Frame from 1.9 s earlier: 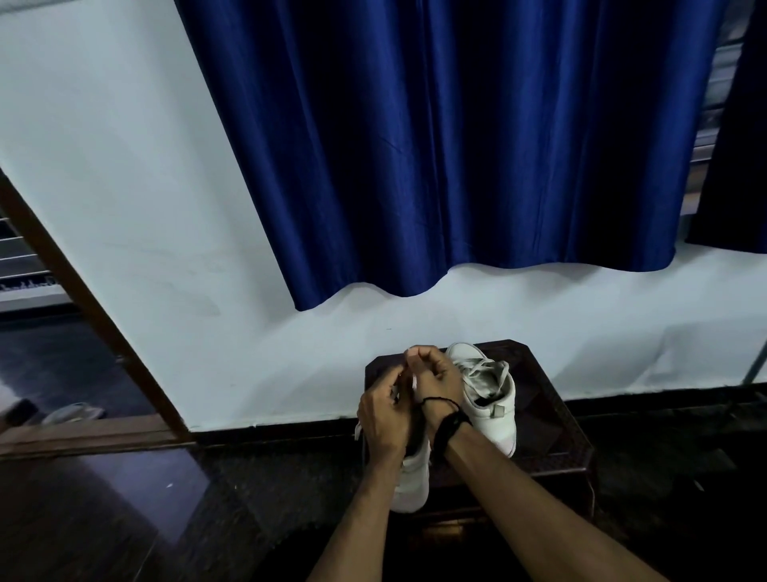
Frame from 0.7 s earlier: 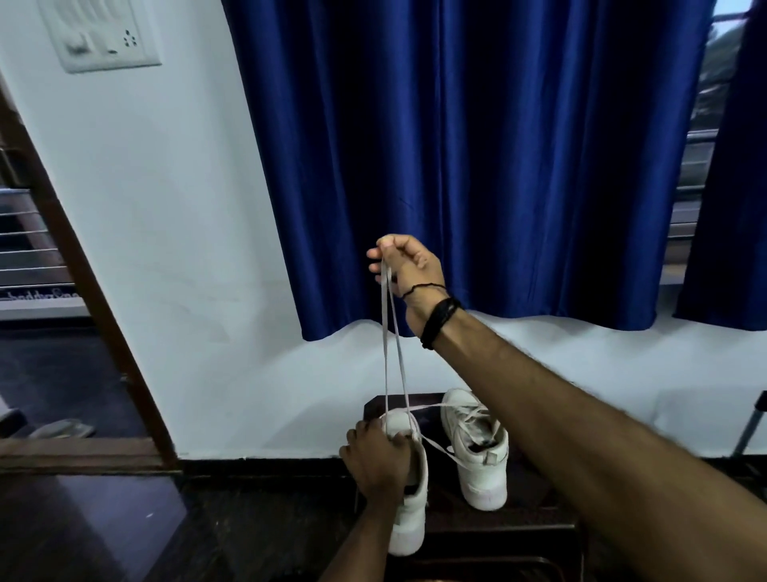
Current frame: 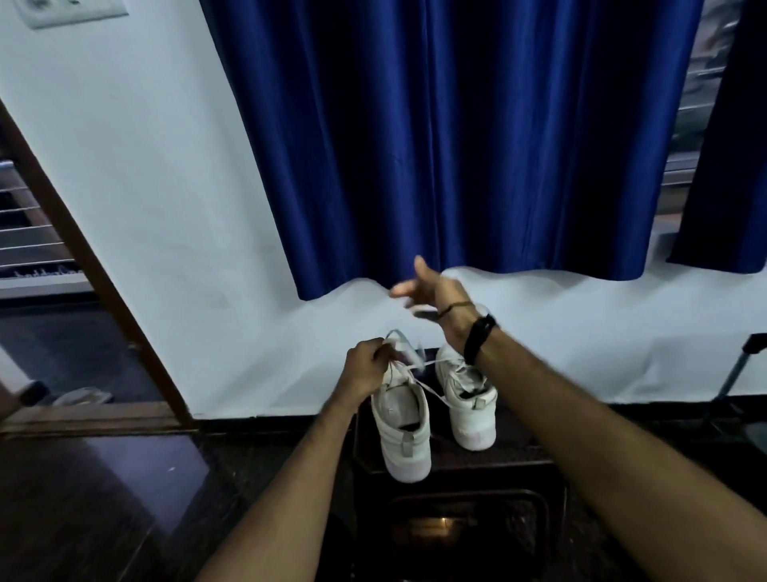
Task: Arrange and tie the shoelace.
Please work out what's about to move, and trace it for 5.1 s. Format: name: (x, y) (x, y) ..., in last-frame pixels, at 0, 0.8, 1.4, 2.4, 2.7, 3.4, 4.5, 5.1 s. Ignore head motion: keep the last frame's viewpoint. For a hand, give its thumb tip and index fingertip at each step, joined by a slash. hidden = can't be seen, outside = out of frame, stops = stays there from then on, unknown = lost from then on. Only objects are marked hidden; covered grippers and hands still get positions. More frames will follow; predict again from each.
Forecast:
white sneaker: (401, 424) (404, 431) (399, 431) (404, 428) (410, 434) (414, 439) (428, 443) (425, 442)
white shoelace: (403, 360) (400, 398) (397, 390) (384, 403) (394, 376) (390, 343) (408, 365) (404, 368)
left hand: (388, 346)/(395, 360) (385, 406)/(401, 408) (374, 374)/(379, 367) (381, 371)/(379, 346) (384, 382)/(391, 391) (437, 402)/(428, 387) (431, 409)/(411, 400) (440, 404)/(409, 394)
right hand: (412, 263)/(399, 293) (416, 388)/(419, 377) (403, 404)/(390, 395) (397, 408)/(388, 405) (399, 361)/(387, 370) (376, 287)/(368, 303) (408, 329)/(411, 343) (405, 329)/(407, 341)

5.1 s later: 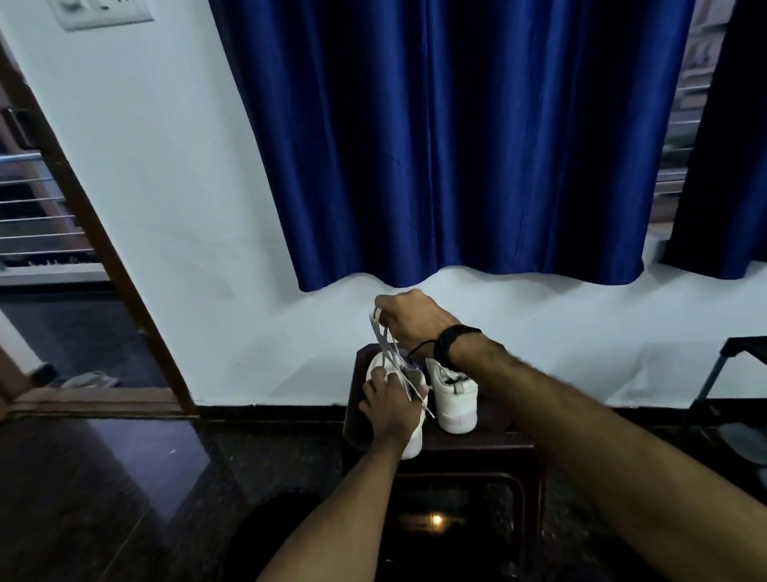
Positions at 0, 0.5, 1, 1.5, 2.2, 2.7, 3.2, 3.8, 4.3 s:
white shoelace: (388, 347) (373, 324) (383, 370) (384, 441) (409, 508) (418, 489) (412, 460) (415, 461) (418, 413)
left hand: (424, 387)/(397, 379) (424, 389)/(404, 397) (401, 386)/(396, 383) (386, 401)/(395, 433) (311, 428)/(321, 427) (395, 398)/(403, 398) (386, 398)/(383, 385) (382, 392)/(385, 376) (398, 376)/(412, 387)
right hand: (391, 312)/(392, 323) (366, 266)/(379, 291) (385, 333)/(392, 353) (392, 424)/(384, 434) (405, 457)/(393, 453) (441, 465)/(421, 461) (401, 378)/(409, 374) (402, 373)/(413, 372) (394, 322)/(386, 344)

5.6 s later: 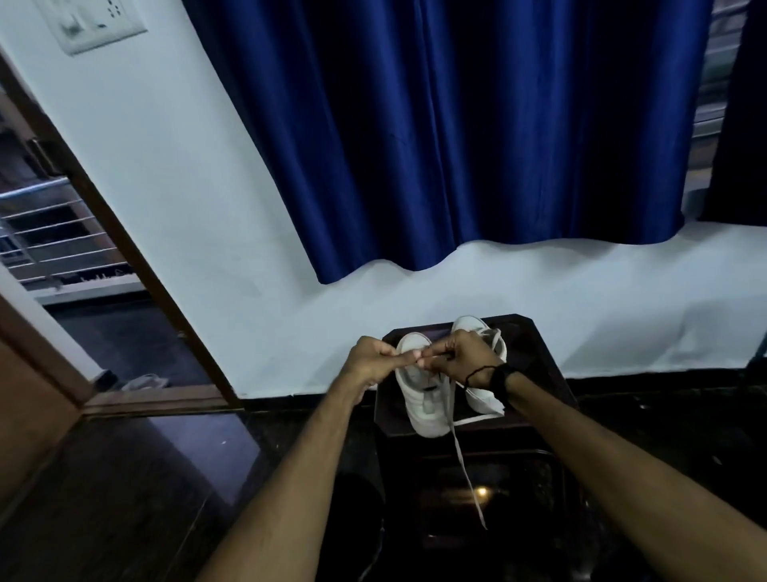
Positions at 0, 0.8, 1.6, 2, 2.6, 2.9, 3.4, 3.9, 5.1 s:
white shoelace: (449, 408) (453, 419) (454, 430) (455, 430) (456, 432) (455, 431) (457, 431) (456, 433) (387, 357)
left hand: (421, 352)/(406, 369) (394, 365)/(402, 368) (390, 367)/(408, 364) (405, 357)/(409, 352) (399, 360)/(404, 366) (399, 361)/(405, 363) (399, 350)/(403, 366) (401, 364)/(403, 357) (350, 367)/(356, 366)
right hand: (417, 363)/(418, 367) (417, 339)/(412, 342) (419, 351)/(419, 352) (415, 354)/(419, 357) (417, 359)/(411, 358) (413, 357)/(407, 354) (408, 351)/(407, 353) (414, 350)/(410, 352) (420, 358)/(423, 351)

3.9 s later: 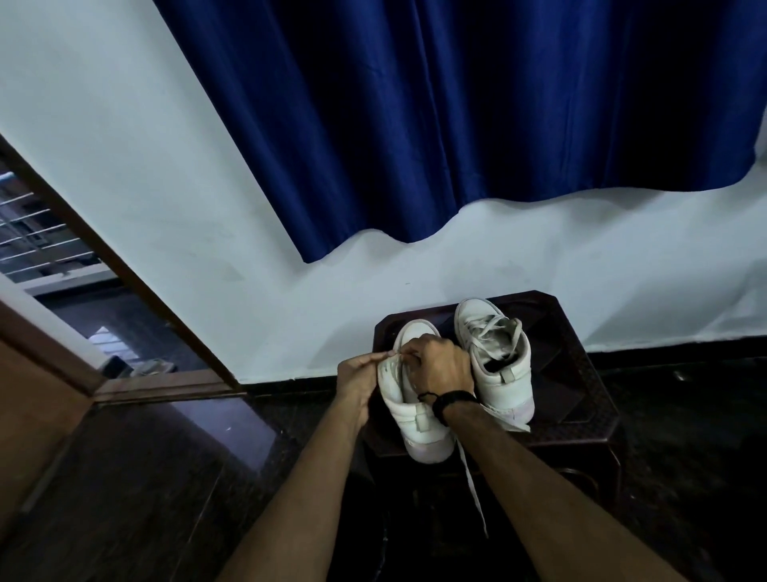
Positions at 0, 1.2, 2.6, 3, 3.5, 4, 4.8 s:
white sneaker: (416, 400) (417, 396) (416, 396) (416, 399) (410, 423) stops
white shoelace: (463, 454) (375, 358) (397, 358) (392, 363) (424, 409) (401, 386) (413, 392)
left hand: (392, 366)/(395, 358) (329, 374)/(338, 371) (381, 386)/(392, 375) (370, 376)/(375, 374) (401, 324)/(421, 325) (413, 333)/(430, 330) (429, 352)/(440, 365)
right hand: (407, 351)/(403, 352) (415, 359)/(420, 349) (433, 370)/(426, 367) (408, 377)/(428, 370) (397, 326)/(406, 344) (407, 336)/(418, 363) (428, 357)/(432, 359)

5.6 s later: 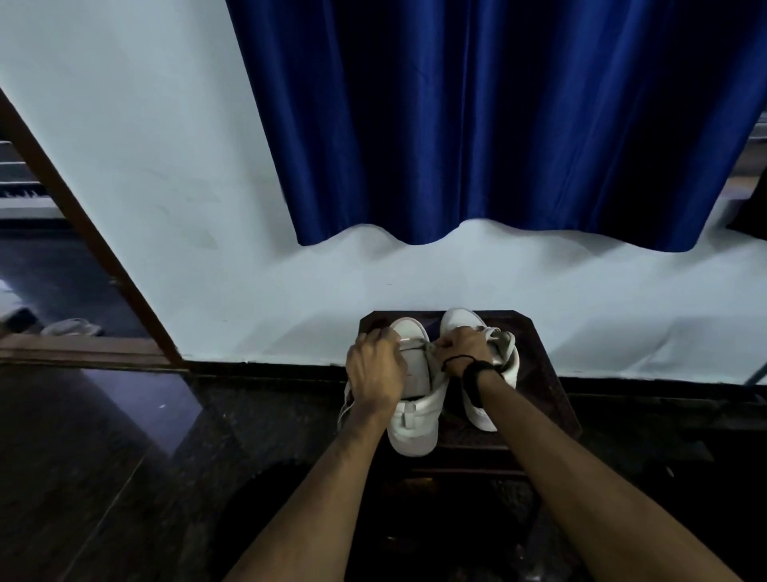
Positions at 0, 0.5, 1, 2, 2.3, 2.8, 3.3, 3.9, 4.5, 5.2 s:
white shoelace: (350, 396) (351, 395) (354, 390) (443, 348) (477, 297) (466, 349) (476, 339) (445, 355) (450, 361) (413, 350)
left hand: (390, 360)/(395, 358) (409, 358)/(409, 363) (418, 359)/(417, 361) (411, 369)/(406, 344) (407, 366)/(399, 338) (421, 363)/(384, 343) (417, 366)/(387, 355) (419, 363)/(387, 349) (421, 360)/(394, 350) (395, 343)/(386, 362)
right hand: (433, 342)/(437, 351) (448, 363)/(439, 354) (423, 354)/(428, 356) (479, 306)/(474, 303) (526, 263)/(516, 263) (504, 361)/(520, 348) (534, 328)/(541, 341) (476, 370)/(484, 369) (472, 361)/(479, 348) (449, 370)/(435, 355)

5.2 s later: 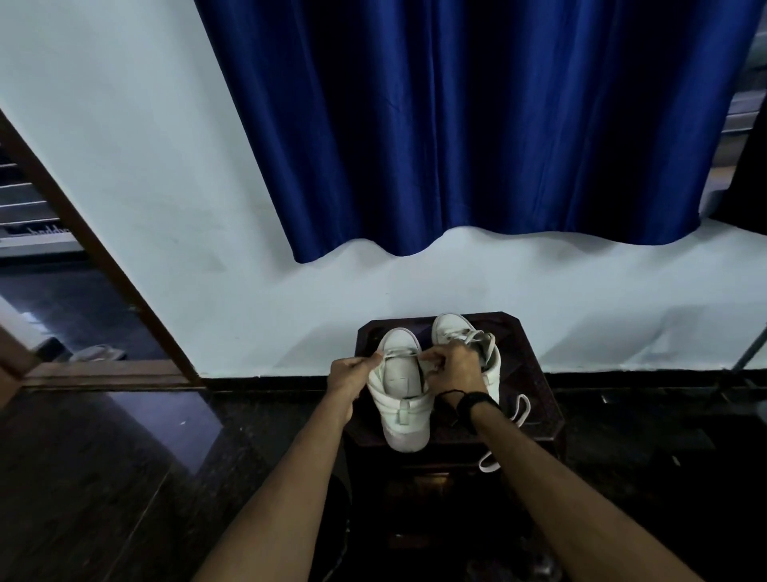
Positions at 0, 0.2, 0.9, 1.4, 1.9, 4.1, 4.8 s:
white shoelace: (401, 354) (383, 358) (367, 365) (398, 366) (376, 410) (347, 405) (349, 402)
left hand: (384, 349)/(378, 367) (367, 338)/(362, 369) (321, 352)/(328, 349) (407, 363)/(406, 378) (421, 344)/(426, 367) (405, 359)/(405, 359) (411, 353)/(406, 351)
right hand: (434, 370)/(422, 357) (422, 379)/(415, 363) (410, 370)/(406, 386) (413, 363)/(413, 378) (412, 354)/(410, 356) (426, 358)/(437, 354) (416, 342)/(429, 352)

